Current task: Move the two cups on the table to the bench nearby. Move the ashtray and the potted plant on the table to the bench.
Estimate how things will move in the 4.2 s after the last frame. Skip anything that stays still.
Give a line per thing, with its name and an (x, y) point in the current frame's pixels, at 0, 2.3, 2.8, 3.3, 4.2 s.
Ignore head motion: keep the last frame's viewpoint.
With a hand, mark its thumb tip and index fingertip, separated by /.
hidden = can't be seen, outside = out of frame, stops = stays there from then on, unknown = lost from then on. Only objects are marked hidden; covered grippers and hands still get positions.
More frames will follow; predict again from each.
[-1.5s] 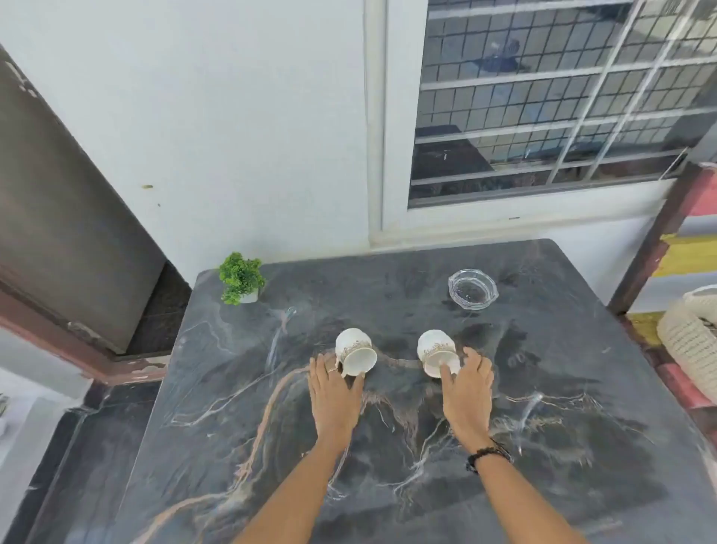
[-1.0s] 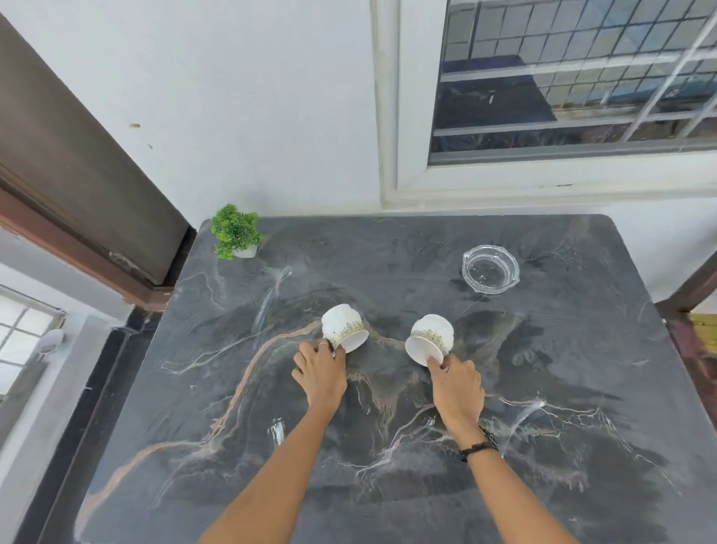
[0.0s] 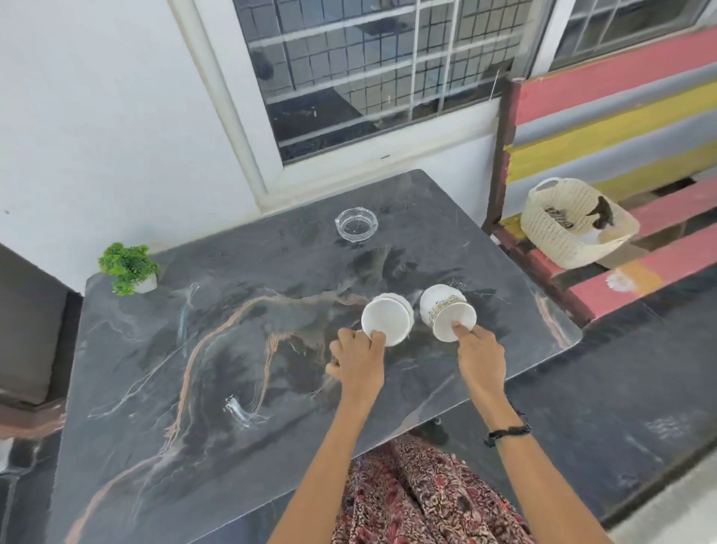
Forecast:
white patterned cup: (388, 319) (628, 211) (619, 220) stops
white patterned cup: (447, 312) (641, 209) stops
left hand: (369, 331)/(373, 350) (633, 211)/(624, 220) (618, 219)/(615, 230) (644, 211)/(630, 213) (643, 275)/(645, 281)
right hand: (457, 321)/(453, 342) (656, 206)/(648, 213) (645, 214)/(650, 224) (661, 192)/(666, 203) (611, 256)/(616, 271)

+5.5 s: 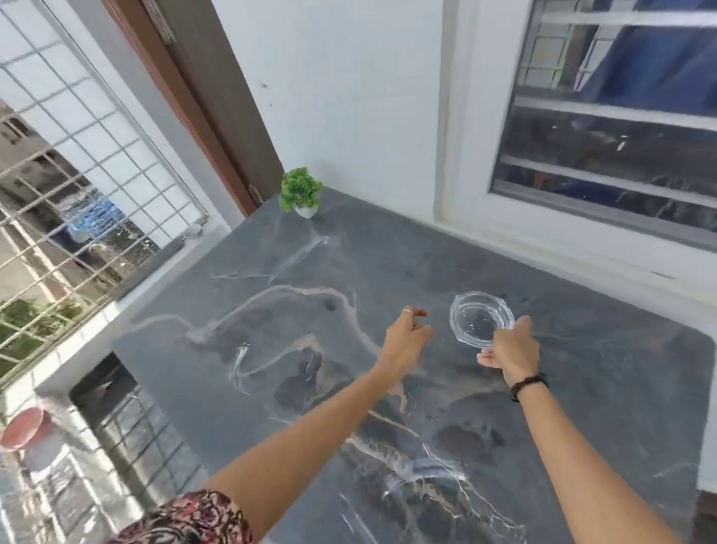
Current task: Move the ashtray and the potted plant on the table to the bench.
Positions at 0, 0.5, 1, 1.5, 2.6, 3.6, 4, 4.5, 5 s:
clear glass ashtray: (481, 319) (344, 240) (341, 235) (371, 301) hidden outside outside outside outside
small green potted plant: (301, 192) (301, 192) (298, 193) (304, 290) hidden outside outside outside outside
left hand: (426, 331)/(428, 317) (303, 235)/(279, 229) (308, 211)/(298, 203) (312, 319)/(304, 287) unknown
right hand: (507, 343)/(504, 326) (367, 263)/(368, 258) (363, 257)/(366, 254) (399, 328)/(403, 321) unknown

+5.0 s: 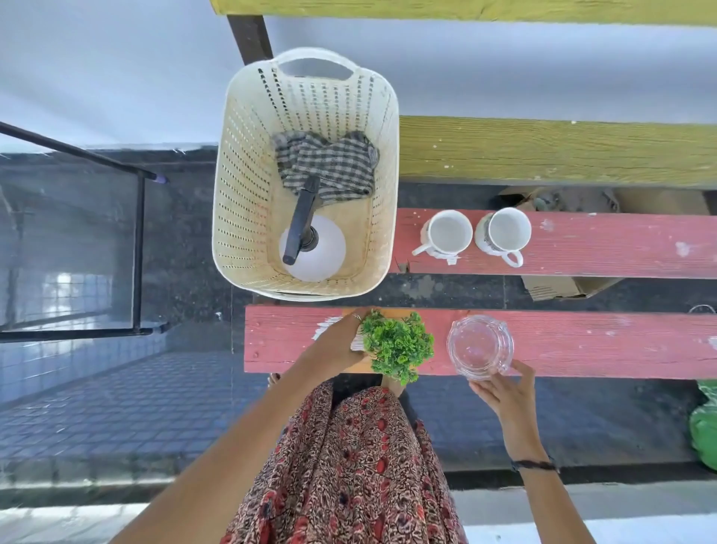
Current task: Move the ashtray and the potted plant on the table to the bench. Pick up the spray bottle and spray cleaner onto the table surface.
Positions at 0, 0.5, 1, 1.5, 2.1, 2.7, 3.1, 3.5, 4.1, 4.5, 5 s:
white spray bottle with black nozzle: (310, 243) (310, 243) (310, 243) (307, 244) (254, 238) hidden hidden hidden hidden outside outside
left hand: (367, 353)/(369, 302) (369, 349)/(372, 302) (320, 330)/(315, 315) (245, 288)/(207, 234) (155, 296)/(123, 243) unknown
right hand: (487, 366)/(502, 355) (486, 364)/(502, 353) (455, 290)/(470, 282) (289, 254)/(312, 198) (202, 191)/(261, 153) unknown

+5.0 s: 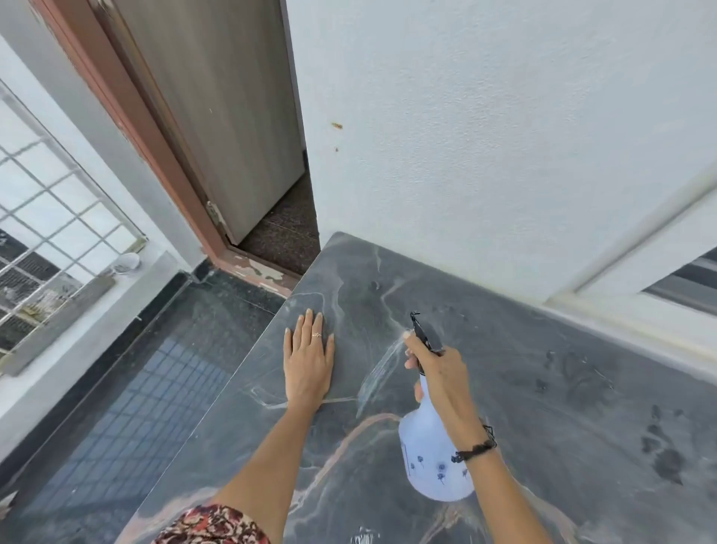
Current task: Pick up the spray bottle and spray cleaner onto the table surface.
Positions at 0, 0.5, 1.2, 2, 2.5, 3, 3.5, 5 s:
white spray bottle with black nozzle: (432, 443) (469, 511) outside outside outside outside outside outside
left hand: (329, 334)/(317, 317) (329, 335)/(317, 317) (485, 424)/(474, 401) (633, 503)/(622, 465) (688, 519)/(645, 488) outside outside (294, 480)/(284, 444)
right hand: (404, 334)/(406, 364) (420, 391)/(430, 427) (548, 438)/(552, 479) outside outside outside outside outside

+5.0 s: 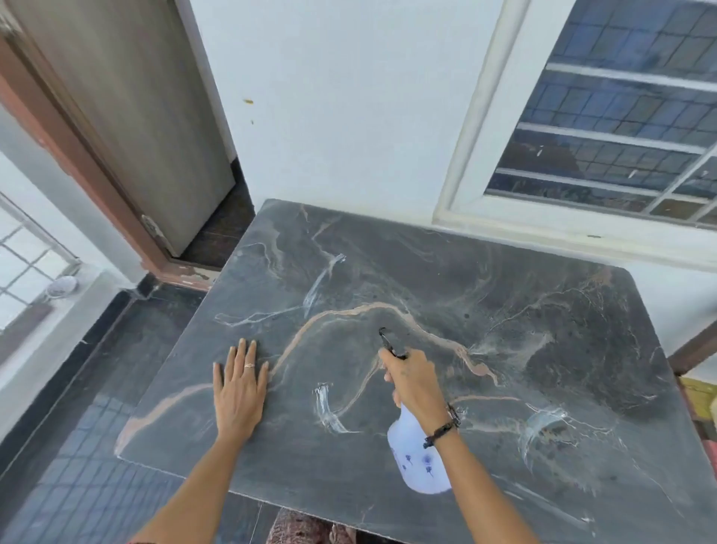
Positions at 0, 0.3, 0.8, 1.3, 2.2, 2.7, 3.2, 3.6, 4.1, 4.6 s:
white spray bottle with black nozzle: (416, 446) (371, 426) (303, 447) (349, 513) outside outside outside outside outside outside
left hand: (261, 366)/(249, 346) (261, 363)/(247, 345) (196, 411)/(172, 398) (199, 426)/(172, 412) (331, 500)/(290, 463) (421, 477)/(391, 452) (426, 476)/(395, 450) (518, 490)/(491, 462) (535, 500)/(507, 469) outside/(575, 514)
right hand: (381, 354)/(390, 370) (333, 341)/(337, 358) (237, 374)/(257, 387) (273, 446)/(303, 455) (406, 488)/(426, 513) (494, 483)/(519, 513) (548, 501)/(560, 537) (605, 526)/outside (658, 534)/outside outside

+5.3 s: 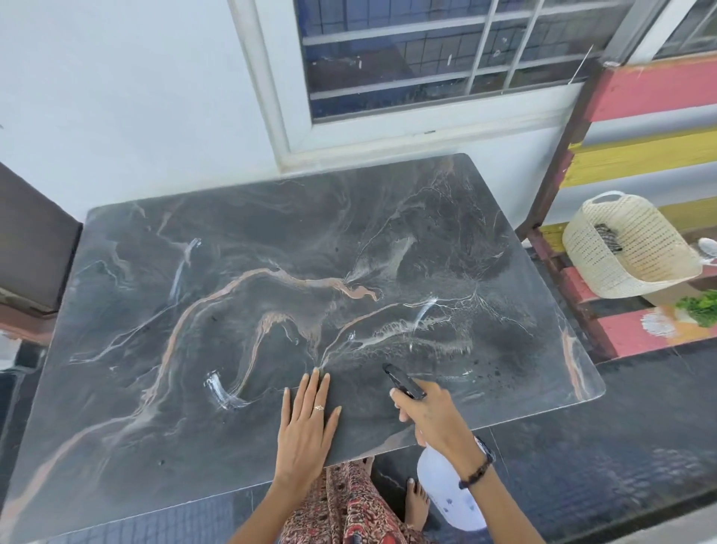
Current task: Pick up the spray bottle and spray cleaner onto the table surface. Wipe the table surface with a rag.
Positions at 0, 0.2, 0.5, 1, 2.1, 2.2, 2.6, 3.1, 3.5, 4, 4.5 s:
white spray bottle with black nozzle: (448, 480) (411, 443) (382, 423) (404, 419) outside outside (702, 242) (630, 267) stops
checkered rag: (608, 238) (608, 238) (608, 238) (608, 238) (608, 238) (608, 238) (608, 238) (608, 238) (608, 238) (578, 240) (716, 165)
left hand: (333, 402)/(321, 378) (306, 383)/(294, 369) (294, 380)/(285, 368) (299, 373)/(288, 367) (640, 331)/(627, 297) (641, 325)/(622, 293) (649, 265)/(623, 239) (604, 256)/(591, 229) (601, 254)/(590, 227) (599, 257)/(591, 227) (630, 225)/(615, 195)
right hand: (393, 391)/(403, 414) (363, 357)/(378, 377) (318, 341)/(335, 361) (347, 334)/(369, 349) outside outside outside (646, 260)/(643, 255) (628, 224)/(614, 227) (598, 241)/(577, 233) (704, 164)/outside

